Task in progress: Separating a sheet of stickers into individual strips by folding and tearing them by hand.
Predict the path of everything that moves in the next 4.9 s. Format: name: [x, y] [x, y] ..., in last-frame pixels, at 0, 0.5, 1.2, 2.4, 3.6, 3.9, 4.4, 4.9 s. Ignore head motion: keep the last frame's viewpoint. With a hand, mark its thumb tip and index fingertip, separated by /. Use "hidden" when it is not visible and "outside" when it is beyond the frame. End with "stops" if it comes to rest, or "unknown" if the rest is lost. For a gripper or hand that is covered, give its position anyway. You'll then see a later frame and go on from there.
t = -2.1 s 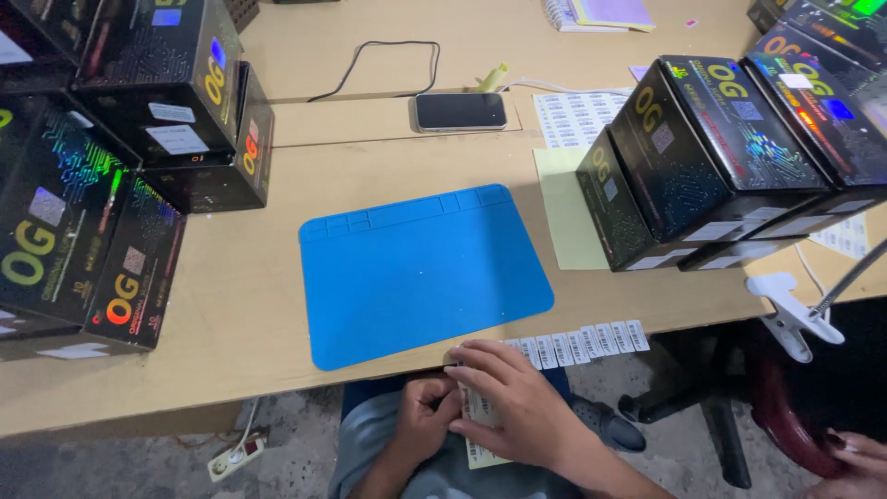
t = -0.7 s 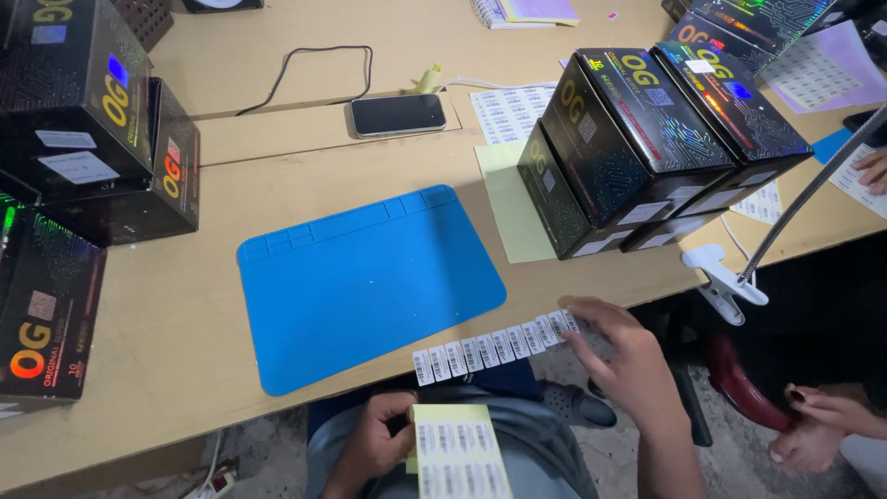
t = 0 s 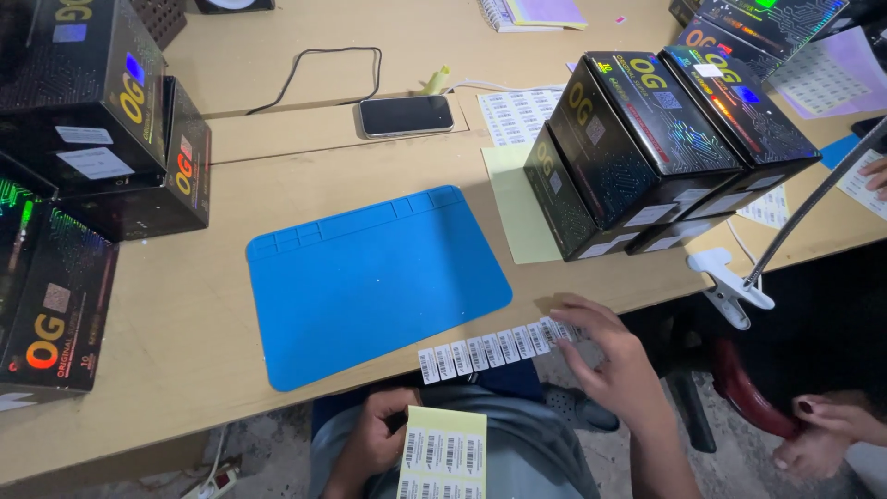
left hand: [429, 414]/[421, 432] [427, 419]/[425, 431] [426, 416]/[418, 434] [444, 417]/[447, 408] [446, 417]/[448, 416] [441, 418]/[416, 453] [437, 413]/[416, 443] [417, 409]/[398, 446]
right hand: [558, 345]/[550, 314] [560, 345]/[562, 302] [537, 360]/[541, 303] [482, 409]/[474, 405] [470, 415]/[474, 419] [472, 411]/[477, 424] [467, 409]/[478, 423] [454, 416]/[463, 427]

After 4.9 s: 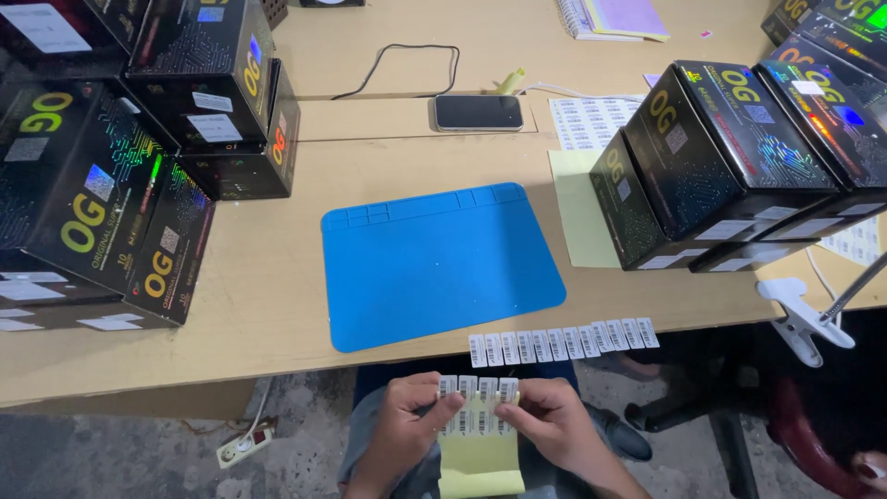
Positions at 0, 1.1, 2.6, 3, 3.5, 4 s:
yellow barcode sticker backing sheet: [478, 437] [439, 400] [439, 403] [434, 416] [429, 421] [427, 437]
left hand: [463, 393]/[442, 425] [430, 374]/[434, 396] [431, 366]/[410, 404] [432, 366]/[406, 402] [433, 365]/[399, 401] [428, 385]/[396, 416]
right hand: [497, 406]/[504, 419] [499, 412]/[495, 412] [462, 390]/[475, 384] [433, 408]/[445, 396] [403, 434]/[410, 388] [406, 438]/[415, 383]

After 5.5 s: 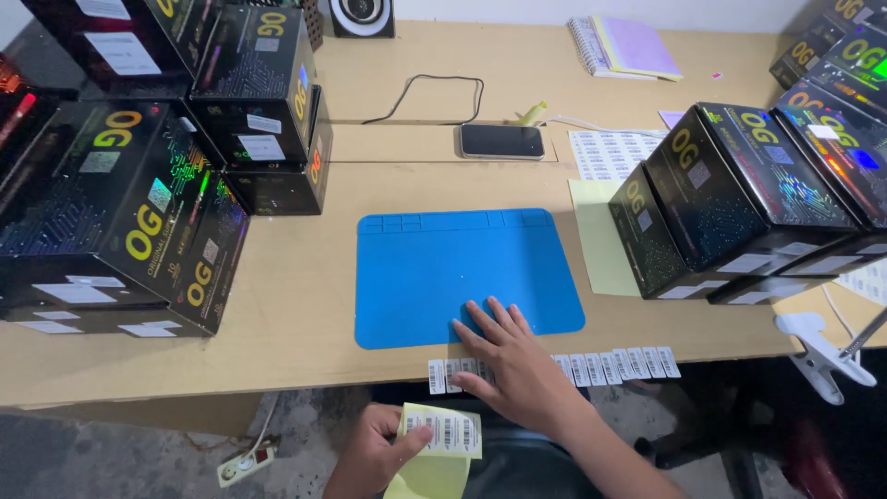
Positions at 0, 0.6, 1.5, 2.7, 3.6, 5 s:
yellow barcode sticker backing sheet: [437, 448] [466, 441] [508, 468] [503, 458] [499, 454] [396, 450]
left hand: [434, 428]/[439, 442] [462, 429]/[457, 443] [492, 408]/[494, 404] [495, 405]/[475, 423] [489, 408]/[482, 424] [385, 397]/[392, 395]
right hand: [449, 378]/[449, 321] [500, 449]/[473, 398] [518, 404]/[527, 408] [516, 399]/[537, 416] [505, 400]/[525, 415] [486, 437]/[475, 425]

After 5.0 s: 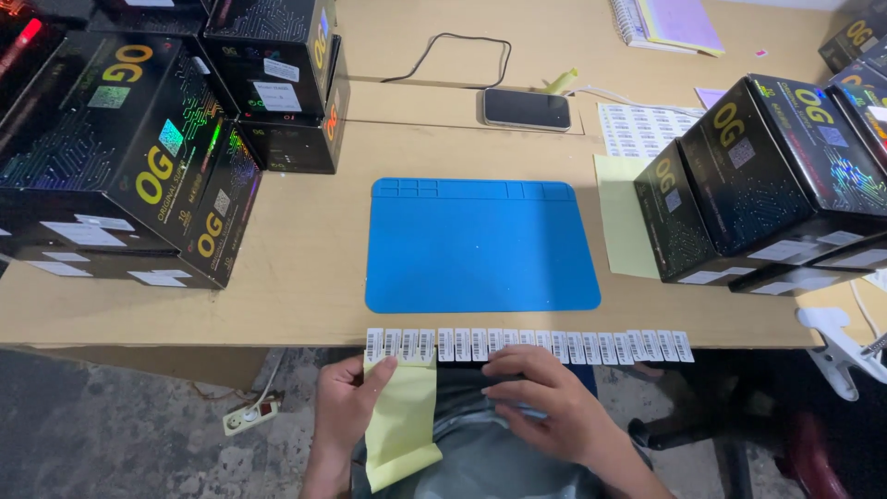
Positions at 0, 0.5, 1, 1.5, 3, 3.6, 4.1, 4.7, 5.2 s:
yellow barcode sticker backing sheet: [401, 413] [405, 415] [403, 413] [405, 426] [473, 199] [464, 161] [459, 157] [484, 141] [485, 143]
left hand: [393, 360]/[399, 360] [396, 360]/[399, 379] [395, 356]/[392, 384] [393, 356]/[377, 380] [467, 160]/[456, 168] [452, 150]/[461, 125] [450, 137]/[458, 131] [472, 140]/[472, 126] [474, 171]/[474, 130]
right hand: [495, 406]/[484, 393] [451, 417]/[437, 388] [427, 422]/[418, 379] [388, 435]/[356, 364] [515, 259]/[508, 201] [478, 144]/[469, 132] [475, 143]/[469, 129] [481, 139]/[490, 129] [481, 141]/[493, 121]

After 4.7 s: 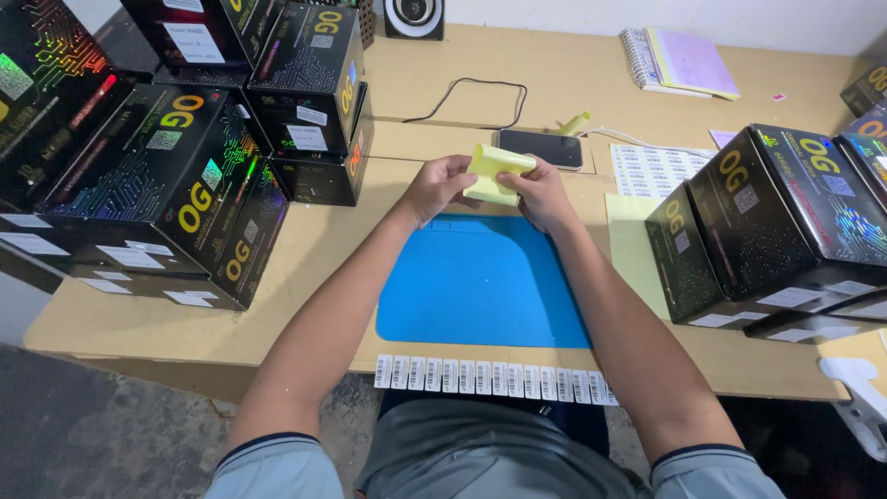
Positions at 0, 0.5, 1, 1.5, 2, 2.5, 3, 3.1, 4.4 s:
yellow barcode sticker backing sheet: [496, 176] [497, 178] [491, 183] [498, 186] [498, 193] [499, 205] [490, 195] [491, 194] [486, 173]
left hand: [484, 175]/[485, 162] [485, 204]/[487, 165] [485, 194]/[484, 175] [489, 202]/[479, 202] [483, 209]/[469, 207] [489, 219]/[485, 208] [480, 214]/[472, 200] [482, 212]/[474, 198] [454, 166]/[471, 160]

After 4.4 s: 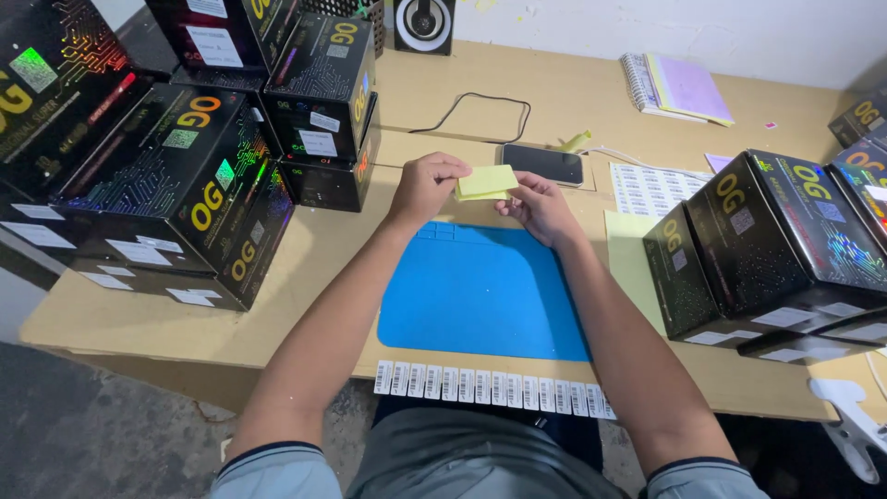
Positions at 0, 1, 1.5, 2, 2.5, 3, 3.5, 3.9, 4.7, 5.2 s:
yellow barcode sticker backing sheet: [486, 183] [488, 182] [486, 184] [490, 191] [489, 188] [494, 192] [495, 199] [483, 196] [490, 206] [493, 196]
left hand: [456, 174]/[473, 169] [473, 181]/[471, 162] [465, 182]/[469, 166] [465, 189]/[477, 174] [479, 182]/[478, 164] [477, 191]/[480, 176] [473, 195]/[486, 186] [472, 203]/[489, 190] [480, 201]/[477, 214] [482, 196]/[473, 209]
right hand: [509, 188]/[498, 174] [502, 185]/[505, 178] [502, 183]/[505, 178] [520, 172]/[497, 178] [503, 194]/[495, 180] [489, 204]/[482, 189] [498, 184]/[493, 204] [491, 198]/[492, 208] [485, 199]/[494, 218] [493, 187]/[511, 217]

